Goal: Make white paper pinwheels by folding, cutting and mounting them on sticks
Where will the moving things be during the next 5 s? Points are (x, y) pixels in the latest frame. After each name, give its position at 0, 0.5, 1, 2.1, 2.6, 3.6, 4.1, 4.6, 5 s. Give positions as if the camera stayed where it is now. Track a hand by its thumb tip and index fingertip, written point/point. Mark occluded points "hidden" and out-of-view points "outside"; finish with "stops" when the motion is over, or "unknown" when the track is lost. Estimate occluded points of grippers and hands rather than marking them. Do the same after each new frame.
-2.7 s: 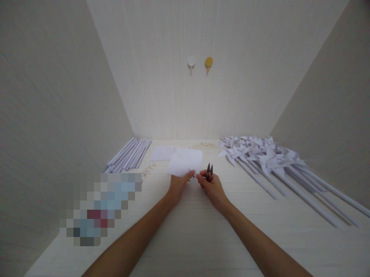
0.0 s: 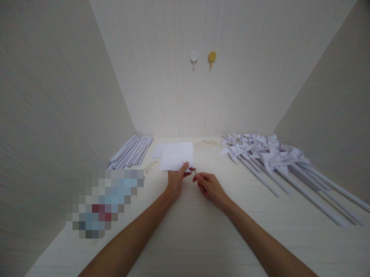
white paper square with slits: (177, 156) (177, 156) (189, 159) (190, 154) (187, 155) (188, 156) stops
small thread snips: (197, 175) (205, 171) (208, 173) (211, 170) (206, 173) (208, 173) stops
left hand: (189, 163)/(187, 162) (189, 162)/(186, 161) (197, 168)/(193, 162) (196, 167)/(192, 169) (194, 166)/(190, 166) (196, 167)/(192, 167) stops
right hand: (195, 175)/(194, 182) (197, 172)/(198, 175) (194, 178)/(205, 181) (199, 171)/(203, 175) (194, 177)/(198, 179) (195, 176)/(199, 178) stops

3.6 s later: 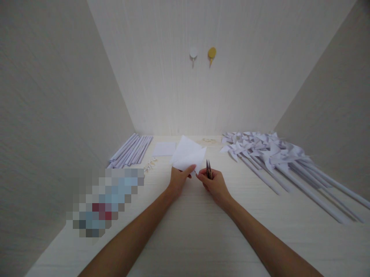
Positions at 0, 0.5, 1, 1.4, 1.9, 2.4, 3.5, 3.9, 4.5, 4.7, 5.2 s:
white paper square with slits: (188, 154) (189, 153) (191, 154) (191, 154) (188, 159) (189, 159) (177, 158) stops
small thread snips: (209, 171) (210, 170) (209, 169) (209, 170) (212, 168) (214, 167) (196, 176) (195, 173) stops
left hand: (196, 165)/(192, 166) (197, 165)/(193, 166) (197, 166)/(194, 166) (198, 167)/(194, 165) (198, 168)/(195, 168) (198, 169)/(195, 172) (189, 161)/(188, 160) stops
right hand: (196, 175)/(199, 176) (197, 171)/(199, 176) (197, 171)/(200, 175) (197, 171)/(202, 176) (201, 168)/(201, 172) (203, 167)/(205, 171) (194, 174)/(191, 182) (196, 172)/(194, 182) stops

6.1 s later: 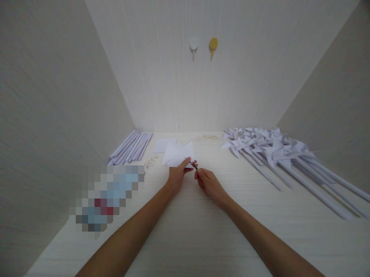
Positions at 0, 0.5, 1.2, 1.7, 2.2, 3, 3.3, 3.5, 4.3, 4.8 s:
white paper square with slits: (179, 154) (177, 154) (205, 174) (203, 177) (200, 175) (191, 162) (175, 152) (177, 153) (182, 157) (181, 154)
small thread snips: (196, 170) (203, 166) (191, 151) (170, 145) stops
thin wooden toothpick: hidden hidden hidden hidden hidden hidden (208, 151) (203, 164) (193, 169) (193, 169)
left hand: (191, 158)/(190, 157) (190, 158)/(189, 158) (203, 191)/(208, 191) (191, 195)/(202, 196) (190, 191)/(203, 193) (189, 176)/(194, 180) (186, 156)/(186, 156) (189, 158)/(187, 159) (192, 161)/(189, 161) (191, 160)/(188, 159)
right hand: (196, 168)/(196, 179) (203, 165)/(198, 170) (195, 154)/(193, 155) (174, 148)/(173, 148) (172, 149)/(172, 149) (178, 145)/(178, 147) (206, 139)/(207, 149) (207, 148)/(205, 160) (191, 168)/(194, 169) (192, 169)/(194, 168)

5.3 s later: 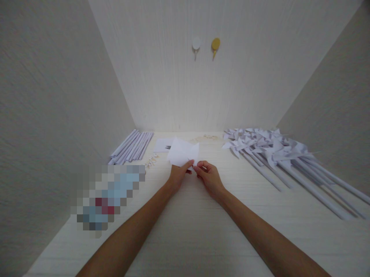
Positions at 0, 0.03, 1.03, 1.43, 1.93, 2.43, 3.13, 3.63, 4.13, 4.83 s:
white paper square with slits: (184, 153) (184, 153) (186, 154) (188, 153) (193, 159) (190, 154) stops
thin wooden toothpick: (196, 167) (196, 167) (195, 168) (202, 166) (208, 164) (196, 169) (195, 169) (193, 170) stops
left hand: (194, 161)/(191, 160) (195, 161)/(192, 161) (191, 156)/(187, 159) (187, 156)/(185, 156) (196, 163)/(193, 162) (194, 161)/(191, 161) stops
right hand: (193, 168)/(197, 169) (193, 167)/(198, 169) (193, 167)/(197, 172) (201, 161)/(203, 164) (208, 157)/(209, 162) (194, 164)/(196, 171) (193, 165)/(195, 172) (191, 168)/(193, 173) (192, 168)/(193, 170) (194, 173)/(193, 169)

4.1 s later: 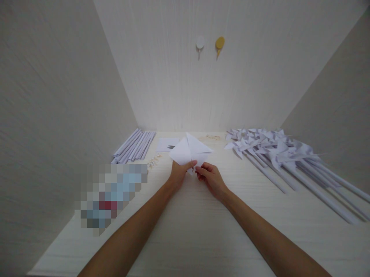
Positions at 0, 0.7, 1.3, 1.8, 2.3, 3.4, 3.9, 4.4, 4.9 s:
white paper square with slits: (190, 152) (192, 152) (188, 151) (185, 152) (188, 154) (196, 158) (200, 158) (200, 174) (203, 164)
right hand: (195, 168)/(196, 171) (197, 173)/(196, 169) (193, 171)/(193, 172) (194, 172)/(197, 174) (195, 169)/(197, 174) (199, 174)/(201, 179) (196, 176)/(195, 172) (212, 161)/(209, 157) (217, 158)/(221, 160)

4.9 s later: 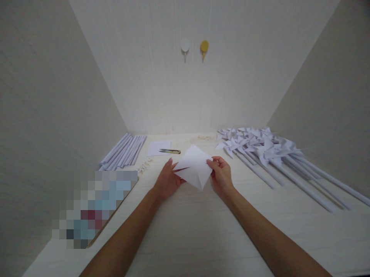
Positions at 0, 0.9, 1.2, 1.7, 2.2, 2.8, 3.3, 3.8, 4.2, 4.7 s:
white paper square with slits: (194, 166) (181, 158) (182, 161) (182, 162) (180, 160) (170, 157) (178, 160) (168, 158) (180, 160) (180, 158)
left hand: (175, 157)/(188, 163) (185, 164)/(182, 158) (185, 165)/(183, 163) (185, 167)/(185, 160) (183, 165)/(181, 158) (176, 161)/(174, 160) (182, 164)/(180, 162) (174, 160)/(172, 158) (182, 164)/(181, 156) (177, 160)/(176, 157)
right hand: (207, 159)/(211, 161) (189, 171)/(194, 172) (189, 169)/(189, 175) (185, 175)/(187, 182) (183, 179)/(185, 181) (184, 179)/(185, 179) (183, 175)/(187, 179) (183, 178)/(184, 179) (187, 176)/(183, 172) (187, 175)/(183, 173)

